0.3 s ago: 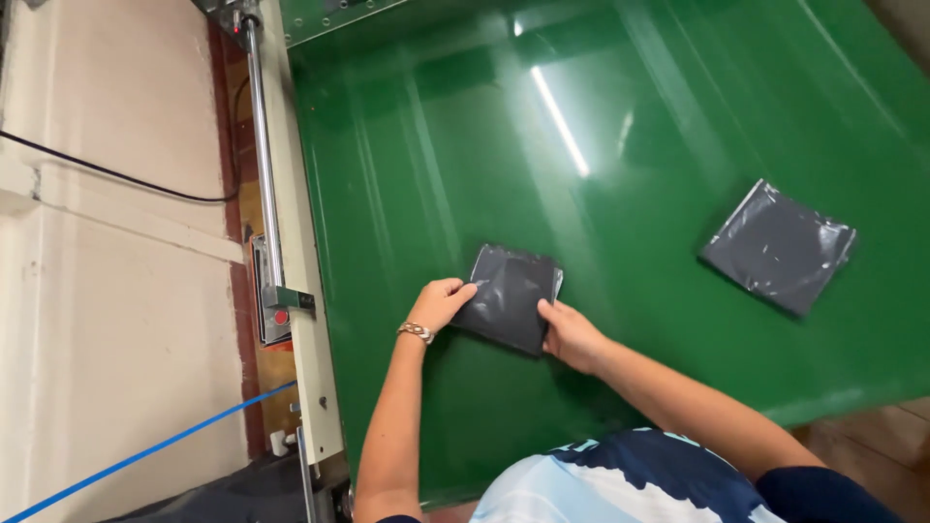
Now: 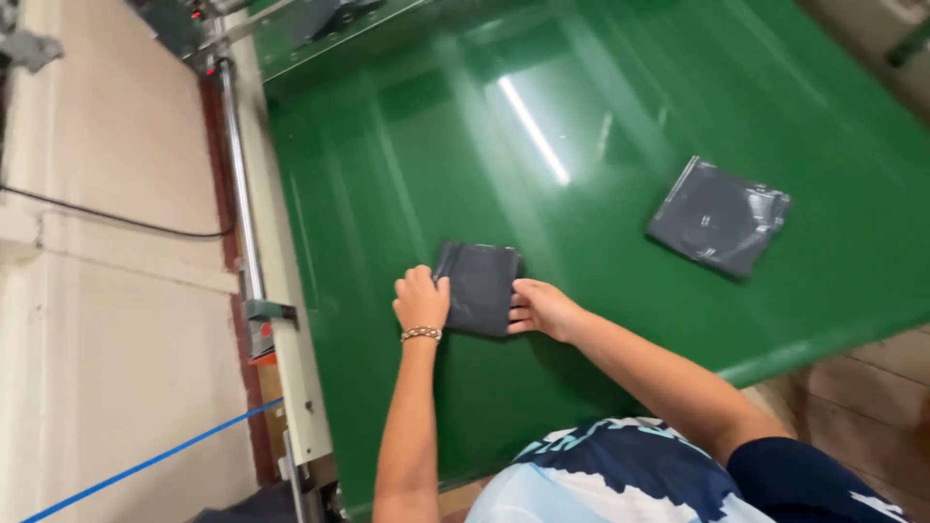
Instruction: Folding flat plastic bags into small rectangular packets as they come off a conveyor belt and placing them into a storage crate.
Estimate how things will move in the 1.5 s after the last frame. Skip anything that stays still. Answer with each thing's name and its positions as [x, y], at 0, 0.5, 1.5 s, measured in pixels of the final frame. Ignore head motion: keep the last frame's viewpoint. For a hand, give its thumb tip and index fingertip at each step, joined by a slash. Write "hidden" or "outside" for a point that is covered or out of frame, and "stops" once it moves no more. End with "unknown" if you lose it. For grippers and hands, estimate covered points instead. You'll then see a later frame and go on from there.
folded black plastic bag packet: [478, 288] [673, 237] [814, 254]
folded black plastic bag packet: [718, 218] [718, 218] [793, 248]
left hand: [446, 280]/[431, 279] [633, 222]/[620, 214] [779, 256]/[796, 232]
right hand: [515, 283]/[505, 288] [695, 248]/[732, 205] [818, 265]/[865, 183]

